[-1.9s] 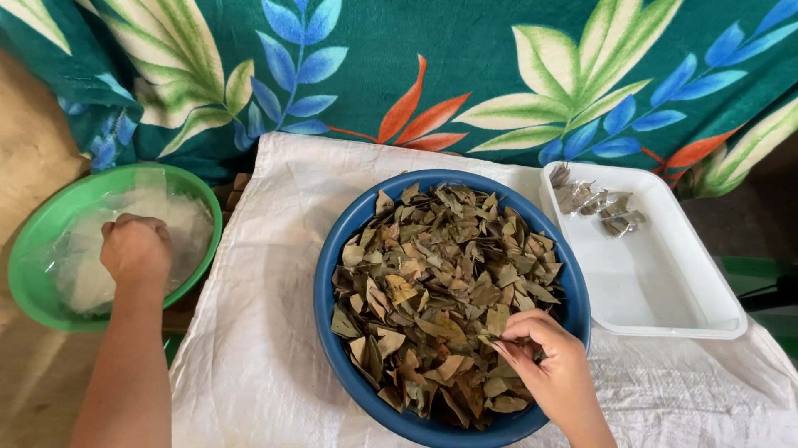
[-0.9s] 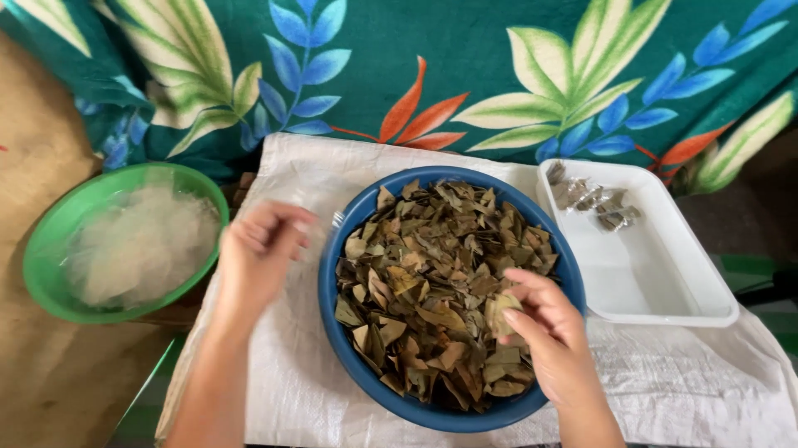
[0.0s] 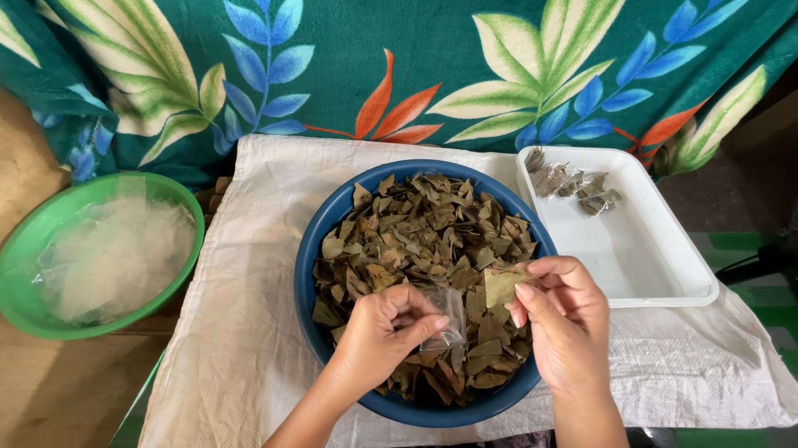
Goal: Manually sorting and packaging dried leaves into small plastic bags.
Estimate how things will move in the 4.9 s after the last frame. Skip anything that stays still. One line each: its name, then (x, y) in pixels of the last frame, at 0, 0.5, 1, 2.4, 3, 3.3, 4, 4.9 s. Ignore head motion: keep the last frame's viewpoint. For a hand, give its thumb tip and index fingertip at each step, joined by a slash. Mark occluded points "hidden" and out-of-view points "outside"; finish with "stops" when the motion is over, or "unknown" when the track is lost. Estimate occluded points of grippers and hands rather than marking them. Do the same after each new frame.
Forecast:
small clear plastic bag: (441, 320) (447, 335) (441, 335) (427, 351) (400, 309) (410, 307) (428, 311) (430, 310)
pale dried leaf pieces: (504, 286) (479, 295) (469, 304) (420, 351) (391, 318) (403, 316) (421, 318) (422, 319)
olive dried leaf piece: hidden hidden hidden hidden hidden (480, 224) (466, 264) (482, 302)
left hand: (445, 322)/(435, 326) (447, 333)/(443, 327) (441, 330)/(440, 325) (423, 354)/(422, 333) (378, 312)/(394, 322) (396, 319)/(406, 300) (410, 318)/(419, 313) (407, 317)/(414, 304)
right hand: (521, 290)/(529, 277) (498, 303)/(505, 287) (488, 314)/(490, 296) (450, 347)/(441, 348) (476, 242)/(468, 218) (488, 231)/(488, 227) (482, 279)/(484, 253) (481, 311)/(485, 306)

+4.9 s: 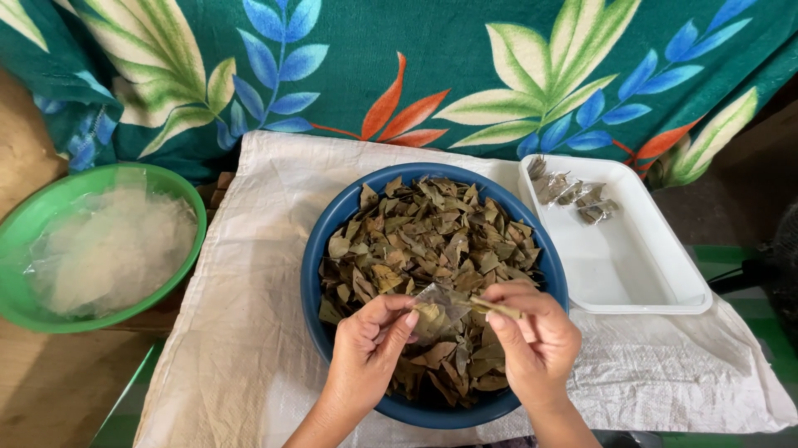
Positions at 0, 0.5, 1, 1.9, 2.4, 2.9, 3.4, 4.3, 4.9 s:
small clear plastic bag: (436, 312) (429, 308) (439, 313) (438, 317) (438, 318) (439, 322) (444, 319) (437, 332) (430, 334)
pale dried leaf pieces: (429, 321) (422, 315) (431, 322) (430, 325) (430, 327) (432, 331) (437, 330) (433, 343) (427, 343)
olive dried leaf piece: (491, 305) (485, 283) (479, 288) (463, 305) (459, 304) (459, 310) (456, 305) (442, 317) (435, 328)
left hand: (414, 319)/(420, 306) (408, 313)/(414, 308) (419, 319)/(424, 321) (415, 316)/(421, 319) (415, 317)/(422, 320) (420, 320)/(426, 313) (430, 320)/(437, 308) (435, 326)/(436, 306) (418, 310)/(421, 319)
right hand: (490, 314)/(495, 309) (490, 287)/(491, 267) (491, 296)/(499, 282) (479, 313)/(485, 306) (476, 308)/(475, 300) (473, 307)/(465, 306) (471, 297)/(466, 291) (455, 319)/(454, 314) (455, 331)/(455, 275)

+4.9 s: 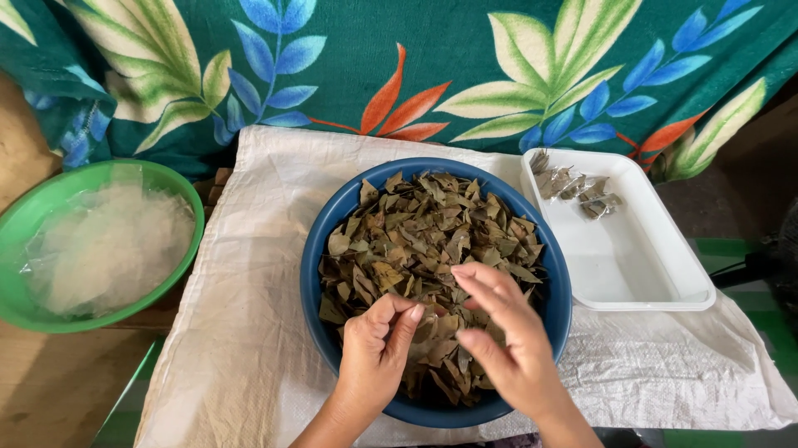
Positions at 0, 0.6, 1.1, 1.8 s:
pale dried leaf pieces: (429, 342) (428, 341) (427, 346) (420, 327)
left hand: (420, 309)/(423, 318) (415, 306)/(425, 311) (419, 313)/(426, 314) (419, 335)/(425, 327)
right hand: (458, 331)/(459, 274) (443, 370)/(477, 282) (436, 366)/(434, 311) (485, 330)/(483, 295)

